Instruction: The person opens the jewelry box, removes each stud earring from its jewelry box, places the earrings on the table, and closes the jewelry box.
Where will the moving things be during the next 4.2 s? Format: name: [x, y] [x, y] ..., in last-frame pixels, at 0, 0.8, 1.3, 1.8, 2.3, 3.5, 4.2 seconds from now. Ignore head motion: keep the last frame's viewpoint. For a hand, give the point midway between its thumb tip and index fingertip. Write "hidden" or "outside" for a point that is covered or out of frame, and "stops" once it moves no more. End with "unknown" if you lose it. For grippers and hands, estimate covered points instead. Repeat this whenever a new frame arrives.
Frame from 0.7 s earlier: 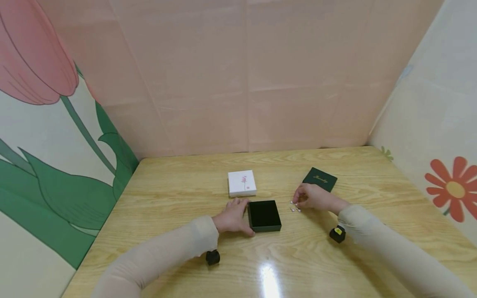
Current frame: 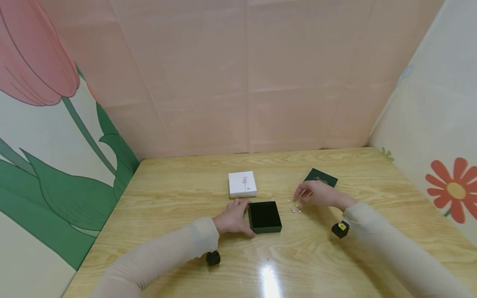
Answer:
dark green jewelry box lid with gold lettering: [320, 179] [320, 179] [317, 182] [315, 183] [299, 182] [263, 213] [262, 215]
right hand: [307, 199] [325, 172] [322, 180] [319, 181] [303, 180] [267, 215] [265, 217]

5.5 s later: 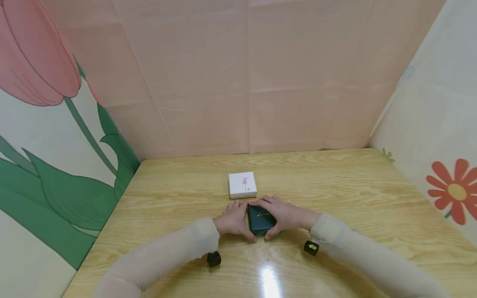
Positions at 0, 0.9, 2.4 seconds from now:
dark green jewelry box lid with gold lettering: [262, 218] [264, 218] [281, 177]
dark green jewelry box base with black lining: [262, 232] [264, 231] [282, 188]
left hand: [263, 221] [264, 221] [286, 180]
right hand: [265, 220] [269, 220] [287, 179]

